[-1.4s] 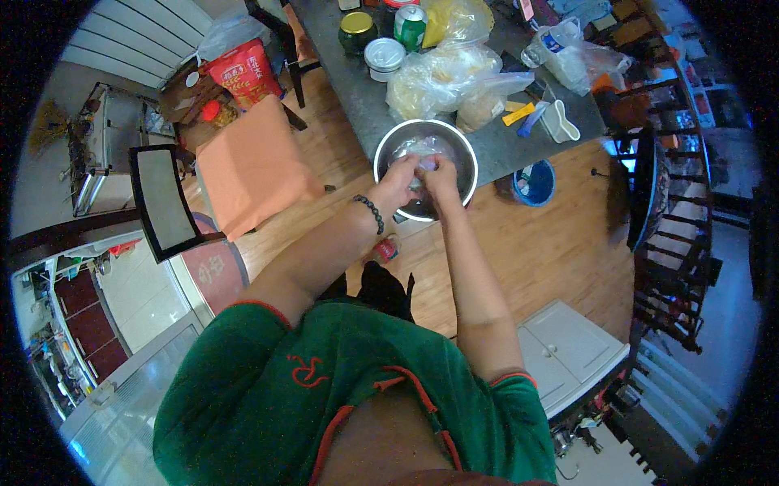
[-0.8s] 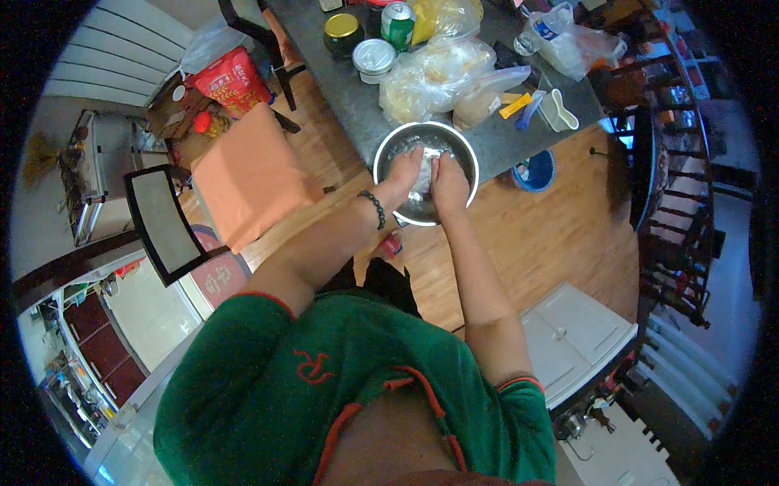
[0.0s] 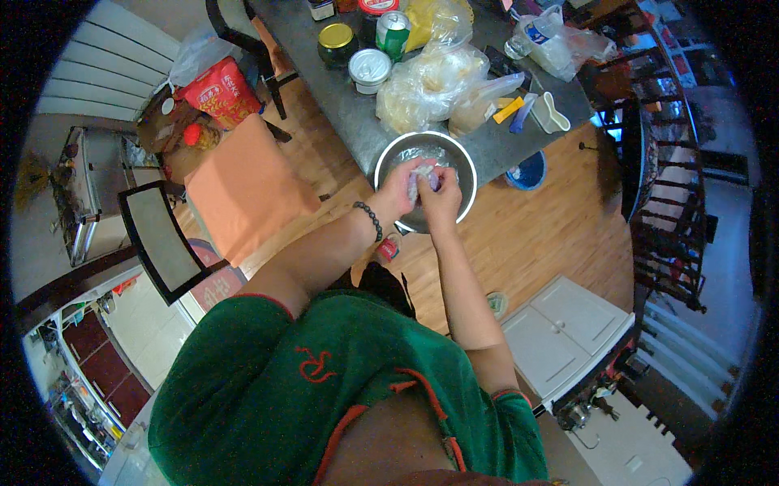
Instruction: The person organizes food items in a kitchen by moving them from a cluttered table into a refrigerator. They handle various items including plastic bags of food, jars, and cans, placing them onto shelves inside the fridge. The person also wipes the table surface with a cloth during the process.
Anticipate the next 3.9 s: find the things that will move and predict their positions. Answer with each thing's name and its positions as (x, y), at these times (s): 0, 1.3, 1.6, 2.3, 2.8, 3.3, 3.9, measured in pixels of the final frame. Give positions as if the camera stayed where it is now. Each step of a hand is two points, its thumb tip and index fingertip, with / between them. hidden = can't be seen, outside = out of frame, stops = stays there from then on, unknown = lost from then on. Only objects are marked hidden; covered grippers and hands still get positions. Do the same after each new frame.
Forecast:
white-purple cleaning cloth: (422, 180) (431, 188) (432, 187) (421, 212) (390, 454) outside outside
left hand: (420, 157)/(433, 163) (441, 164)/(433, 176) (452, 167)/(447, 168) (451, 194)/(452, 198) (390, 455)/(399, 455) outside outside
right hand: (420, 180)/(428, 172) (436, 198)/(438, 189) (438, 212)/(444, 198) (434, 358)/(449, 352) outside outside outside

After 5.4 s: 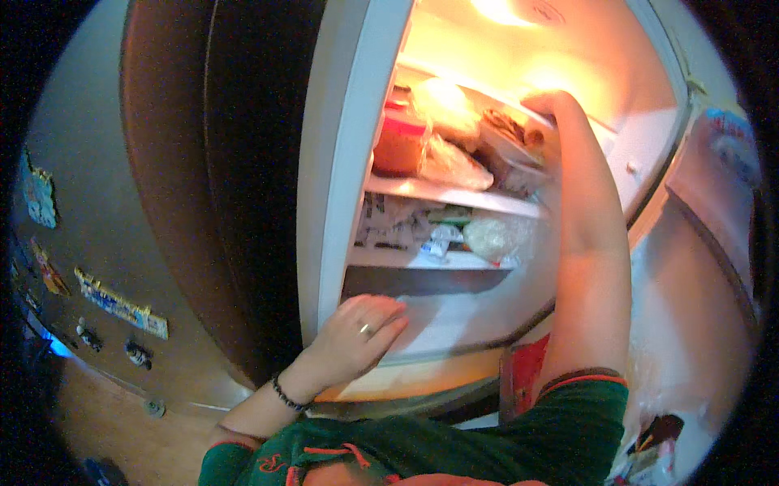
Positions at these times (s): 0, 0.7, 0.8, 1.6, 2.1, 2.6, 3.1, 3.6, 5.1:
white-purple cleaning cloth: hidden (463, 87) (510, 105) (416, 61) (557, 128) (598, 80) (606, 65) (603, 67) outside
left hand: (395, 334)/(406, 320) (378, 334)/(383, 321) (381, 336)/(388, 324) (388, 327)/(395, 319) (386, 328)/(395, 320) (379, 324)/(392, 317) (377, 325)/(387, 319) (385, 325)/(396, 318) (392, 359)/(397, 350)
right hand: (509, 104)/(510, 106) (447, 82)/(444, 90) (483, 90)/(482, 91) (431, 68)/(422, 72) (560, 120)/(562, 128) (609, 82)/(599, 62) (615, 32)/(597, 13) (626, 49)/(631, 58) outside

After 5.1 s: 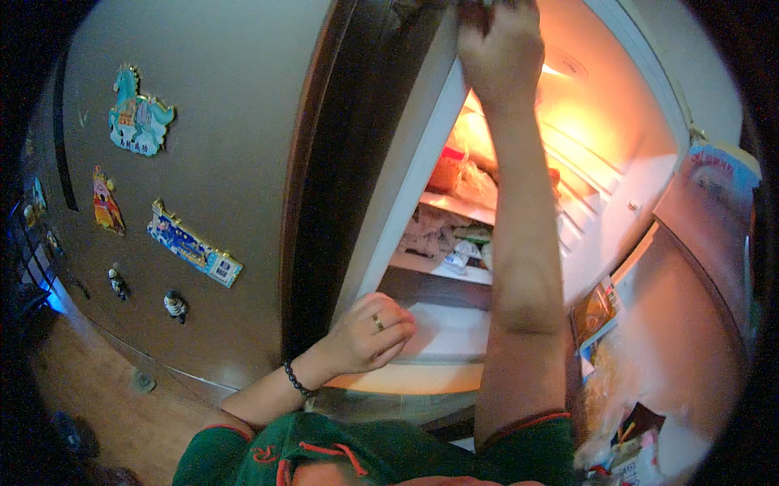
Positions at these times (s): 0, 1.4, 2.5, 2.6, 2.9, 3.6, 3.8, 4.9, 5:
white-purple cleaning cloth: (484, 12) outside hidden hidden hidden hidden hidden hidden hidden
left hand: (403, 336)/(408, 328) outside unknown
right hand: (459, 6)/outside outside unknown

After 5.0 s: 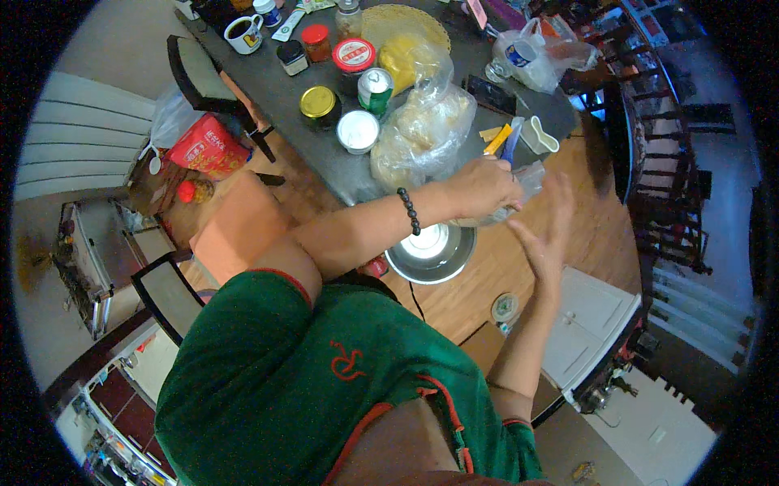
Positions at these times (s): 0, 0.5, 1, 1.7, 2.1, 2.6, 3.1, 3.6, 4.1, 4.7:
zip bag of tan powder: (499, 204) (503, 175) (494, 165) (500, 165) (499, 161) (497, 163) (502, 170) (493, 166) (497, 162) (499, 176)
left hand: (514, 210)/(510, 204) (515, 152)/(518, 134) (491, 139)/(491, 135) (502, 136)/(502, 131) (504, 135)/(505, 129) (511, 142)/(511, 136) (519, 152)/(518, 149) (510, 147)/(508, 141) (502, 135)/(499, 134) (507, 170)/(505, 160)
right hand: (514, 217)/(547, 182) (506, 187)/(541, 172) (522, 179)/(531, 173) (537, 180)/(540, 178) (537, 174)/(541, 174) (534, 172)/(539, 167) (531, 165)/(534, 165) (519, 157)/(523, 155) (533, 167)/(536, 164) (530, 174)/(531, 174)

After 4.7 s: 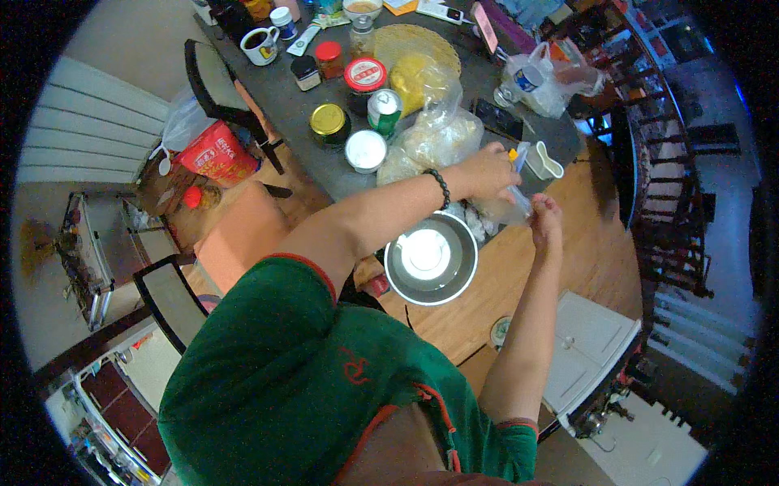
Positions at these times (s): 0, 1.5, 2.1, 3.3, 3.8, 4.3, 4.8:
zip bag of tan powder: (503, 200) (506, 187) (532, 201) (524, 186) stops
large clear bag of pale food sheets: (431, 146) (431, 146) (431, 146) (448, 162) (443, 156) (445, 171) (457, 143)
small clear bag of pale food: hidden (431, 150) (433, 154) (436, 168) (430, 182) (414, 138) (425, 163)
left hand: (510, 195)/(508, 185) (453, 149)/(456, 122) (448, 143)/(441, 132) (425, 151)/(430, 136) (407, 178)/(418, 156) (398, 140)/(397, 131) (403, 160)/(432, 166)
right hand: (533, 198)/(534, 199) (518, 189)/(522, 194) (540, 203)/(542, 206) (478, 182)/(490, 167) (477, 196)/(492, 178) (494, 193)/(500, 179) (461, 185)/(467, 165)

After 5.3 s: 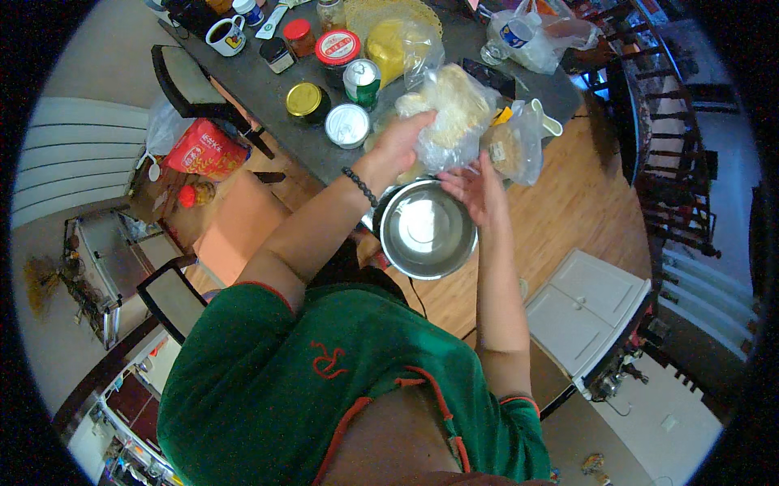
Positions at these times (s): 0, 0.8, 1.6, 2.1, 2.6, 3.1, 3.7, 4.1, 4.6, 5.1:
zip bag of tan powder: (515, 145) (515, 145) (515, 145) (515, 145) (515, 145) (515, 145) (515, 145) (507, 139) (559, 180) (530, 411)
large clear bag of pale food sheets: (396, 152) (431, 128) (465, 171) (430, 169) (418, 154) (443, 159) (405, 188) (334, 175) (345, 200) (436, 266)
small clear bag of pale food: (449, 117) (411, 195) (435, 255) hidden hidden hidden hidden hidden hidden hidden
left hand: (435, 110)/(441, 106) (387, 198)/(392, 186) (429, 200)/(446, 179) (420, 175)/(425, 156) (407, 175)/(411, 155) (410, 204)/(416, 172) (373, 190)/(390, 178) (301, 196)/(331, 180) (311, 220)/(343, 201) (402, 237)/(423, 253)
right hand: (480, 153)/(461, 156) (460, 128)/(460, 122) (457, 222)/(461, 186) (435, 252)/(465, 197) (448, 250)/(450, 212) (447, 197)/(452, 184) (371, 231)/(379, 171) (517, 163)/(541, 160) (585, 217)/(584, 207) (531, 444)/(536, 435)

